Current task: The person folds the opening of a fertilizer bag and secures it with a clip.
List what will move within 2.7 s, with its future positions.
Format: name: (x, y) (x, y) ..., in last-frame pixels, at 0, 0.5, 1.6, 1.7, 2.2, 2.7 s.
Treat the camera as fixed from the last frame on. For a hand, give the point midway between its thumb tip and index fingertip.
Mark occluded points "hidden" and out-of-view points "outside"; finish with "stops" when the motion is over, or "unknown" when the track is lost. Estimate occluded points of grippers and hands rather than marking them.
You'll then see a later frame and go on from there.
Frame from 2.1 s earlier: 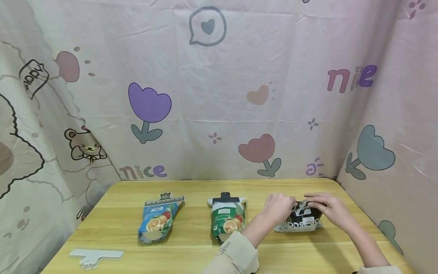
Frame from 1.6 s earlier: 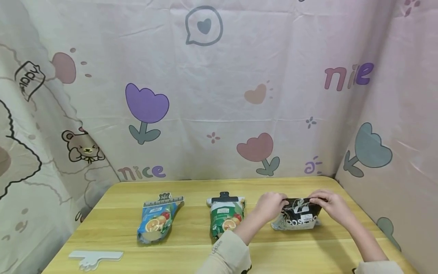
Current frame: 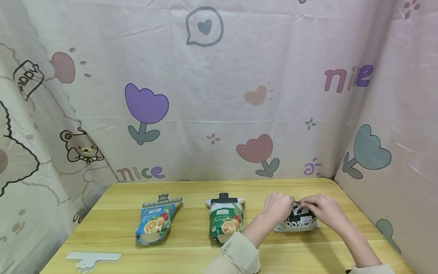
left hand: (292, 206) (294, 208) (282, 207) (281, 206) (279, 205) (277, 206)
right hand: (299, 206) (305, 207) (316, 203) stops

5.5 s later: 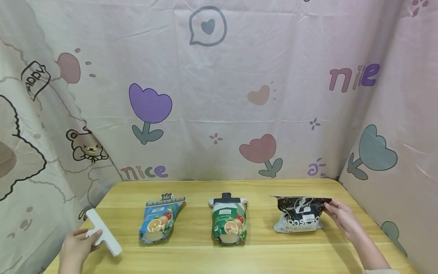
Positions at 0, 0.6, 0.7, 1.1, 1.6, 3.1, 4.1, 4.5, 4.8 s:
white piano-pattern bag clip: (103, 232) (146, 208) (151, 205) (171, 197) (192, 198) (242, 198) (281, 173) (298, 181) (304, 186)
left hand: (86, 235) (134, 210) (141, 207) (161, 200) (181, 197) (240, 191) (272, 176) (288, 184) (293, 191)

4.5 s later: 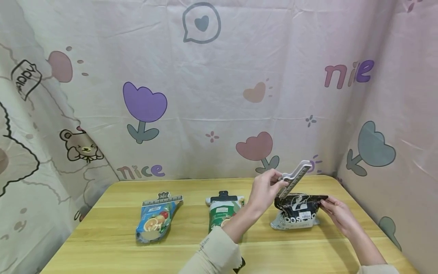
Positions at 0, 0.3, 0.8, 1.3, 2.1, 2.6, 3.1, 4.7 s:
black and white fertilizer bag: (297, 212) (297, 213) (302, 214) (307, 215) (312, 216) (300, 213) (296, 211) (298, 215)
white piano-pattern bag clip: (294, 179) (299, 183) (308, 194) (311, 196) (315, 196) (300, 194) (298, 193) (294, 191)
left hand: (284, 182) (289, 188) (304, 197) (303, 199) (305, 202) (287, 190) (283, 217) (280, 229)

